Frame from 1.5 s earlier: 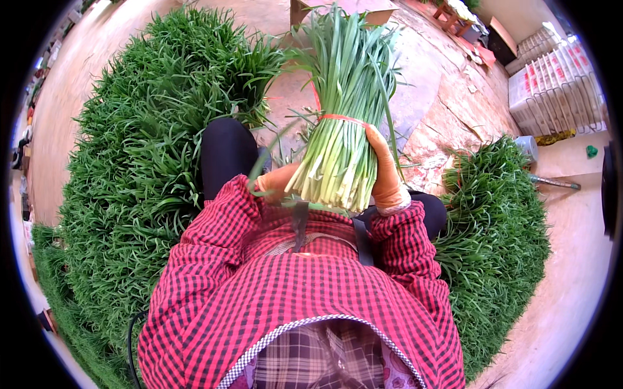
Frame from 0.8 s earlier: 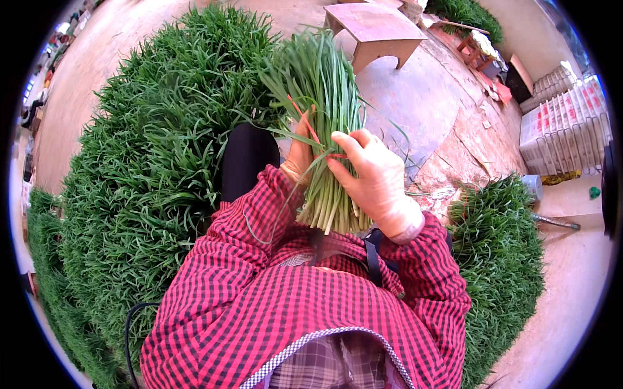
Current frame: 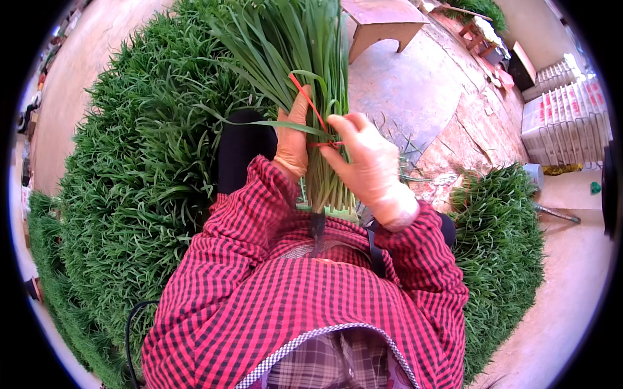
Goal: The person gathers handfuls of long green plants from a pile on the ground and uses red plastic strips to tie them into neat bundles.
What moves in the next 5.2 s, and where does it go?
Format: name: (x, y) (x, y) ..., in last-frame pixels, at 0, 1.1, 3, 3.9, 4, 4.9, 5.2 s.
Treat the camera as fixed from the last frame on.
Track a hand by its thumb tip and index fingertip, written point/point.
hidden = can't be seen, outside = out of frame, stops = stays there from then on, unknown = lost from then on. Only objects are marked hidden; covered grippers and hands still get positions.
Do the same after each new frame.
bundle of green chives with red tie: (313, 92) (287, 89) (266, 87) (248, 95) (248, 94) (349, 104) (373, 97)
left hand: (304, 92)/(309, 87) (262, 84)/(281, 77) (239, 83)/(267, 74) (208, 96)/(233, 76) (210, 96)/(234, 75) (326, 98)/(323, 86) (362, 112)/(359, 96)
right hand: (335, 142)/(340, 125) (320, 178)/(323, 185) (305, 179)/(318, 166) (348, 155)/(352, 147) (350, 152)/(353, 147) (395, 105)/(403, 91) (394, 108)/(404, 94)

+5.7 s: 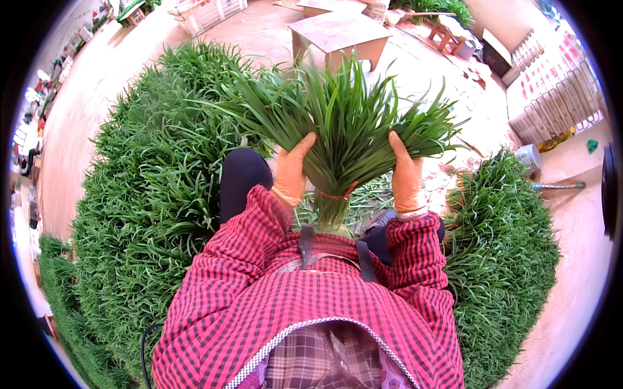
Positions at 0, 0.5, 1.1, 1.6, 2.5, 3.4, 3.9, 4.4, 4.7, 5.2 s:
bundle of green chives with red tie: (341, 144) (349, 144) (316, 89) (222, 26) (221, 46) hidden hidden hidden hidden hidden
bundle of green chives with red tie: hidden hidden hidden hidden hidden (450, 286) (477, 258) (528, 150) (386, 104) (366, 118)
left hand: (311, 136)/(312, 125) (332, 140)/(331, 131) (296, 76)/(299, 83) (209, 23)/(208, 27) (195, 39)/(194, 35) (333, 149)/(333, 145) (318, 146)/(319, 141) (424, 179)/(426, 151) (371, 109)/(391, 105) (360, 135)/(356, 122)
right hand: (393, 137)/(398, 128) (397, 144)/(401, 135) (387, 156)/(387, 151) (376, 183)/(377, 184) (371, 175)/(373, 175) (436, 282)/(438, 295) (470, 264)/(473, 271) (540, 139)/(547, 117) (411, 29)/(427, 7) (366, 116)/(377, 102)

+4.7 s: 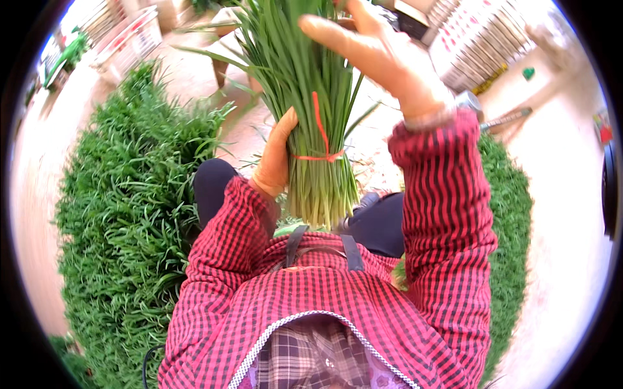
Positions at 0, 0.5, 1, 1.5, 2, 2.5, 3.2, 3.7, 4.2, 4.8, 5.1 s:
bundle of green chives with red tie: (311, 102) (298, 120) (292, 131) (299, 134) (299, 135) (275, 131) (289, 132) (323, 141) (262, 148) stops
left hand: (298, 112)/(317, 101) (296, 138)/(290, 126) (281, 129)/(280, 121) (290, 132)/(283, 119) (300, 136)/(294, 124) (251, 115)/(261, 113) (275, 114)/(276, 110) (263, 143)/(273, 152) (246, 136)/(276, 126) (242, 139)/(268, 128) (231, 140)/(257, 126)
right hand: (317, 28)/outside (297, 119)/(304, 102) (358, 97)/(364, 86) (339, 103)/(340, 97) (297, 102)/(297, 93) (324, 133)/(333, 112) (346, 133)/(346, 118) (326, 161)/(308, 157) (317, 175)/(310, 170) (303, 198)/(306, 202) (304, 206)/(308, 210)

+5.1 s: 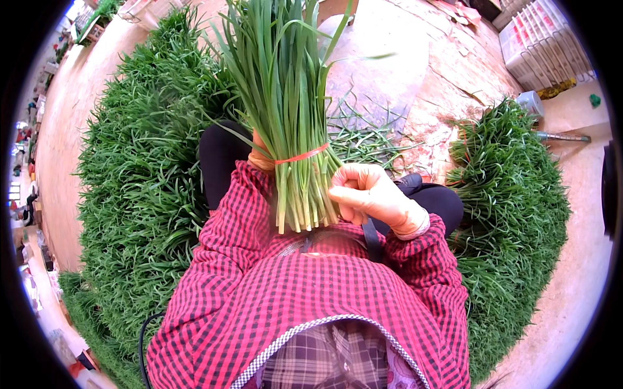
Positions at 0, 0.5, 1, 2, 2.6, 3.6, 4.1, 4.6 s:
bundle of green chives with red tie: (290, 112) (242, 106) (273, 101) (335, 102) (344, 106) (306, 115) (293, 111) (266, 106)
left hand: (257, 98)/(291, 84) (204, 99)/(228, 79) (243, 93)/(265, 85) (305, 91)/(307, 83) (324, 76)/(332, 74) (272, 105)/(313, 103) (265, 112)/(312, 112) (232, 111)/(258, 95)
right hand: (332, 193)/(336, 198) (446, 187)/(448, 188) (313, 152)/(312, 130) (374, 98)/(383, 82) (344, 164)/(339, 142) (336, 127)/(339, 124) (352, 112)/(347, 116) (372, 138)/(379, 124)

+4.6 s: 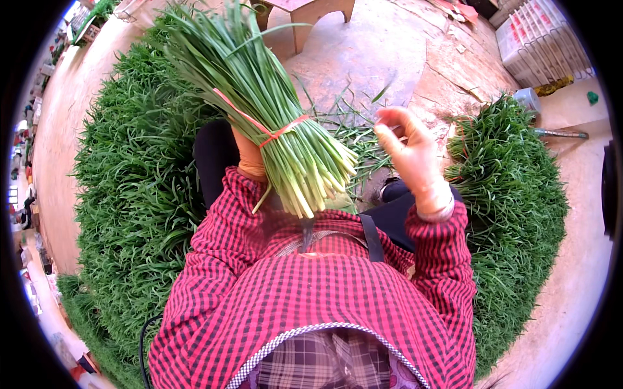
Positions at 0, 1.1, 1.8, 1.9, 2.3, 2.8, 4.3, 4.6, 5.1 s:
bundle of green chives with red tie: (265, 102) (212, 101) (239, 95) (259, 86) (334, 91) (282, 102) (205, 98) (199, 99) (335, 89)
left hand: (230, 108)/(257, 91) (182, 122)/(204, 96) (202, 95)/(231, 73) (219, 81)/(247, 65) (280, 89)/(316, 93) (248, 96)/(300, 93) (164, 108)/(188, 83) (163, 108)/(187, 83) (284, 86)/(305, 87)
right hand: (372, 133)/(379, 119) (406, 222)/(409, 222) (317, 133)/(323, 104) (316, 130)/(324, 95) (342, 132)/(332, 113) (342, 145)/(337, 139) (385, 188)/(390, 186) (444, 160)/(451, 156) (342, 117)/(332, 108)

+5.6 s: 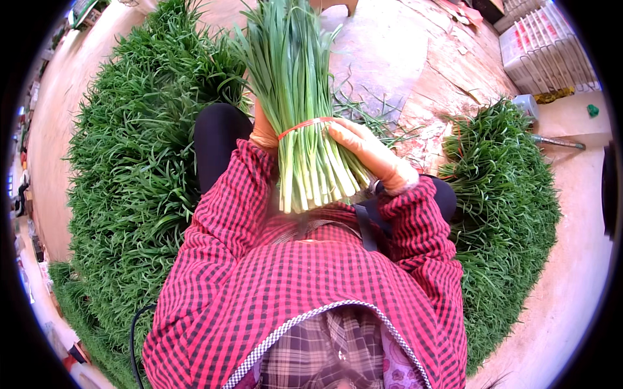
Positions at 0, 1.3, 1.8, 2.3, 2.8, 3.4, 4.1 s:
bundle of green chives with red tie: (297, 99) (272, 99) (273, 100) (268, 99) (216, 97) (243, 103) (253, 85)
left hand: (269, 79)/(297, 74) (237, 85)/(262, 73) (232, 86)/(257, 73) (219, 85)/(245, 69) (177, 91)/(201, 69) (206, 92)/(234, 72) (222, 77)/(237, 67)
right hand: (331, 129)/(317, 124) (327, 167)/(329, 153) (328, 158)/(328, 151) (337, 176)/(340, 173) (422, 166)/(426, 154) (294, 147)/(298, 136) (348, 128)/(369, 91)

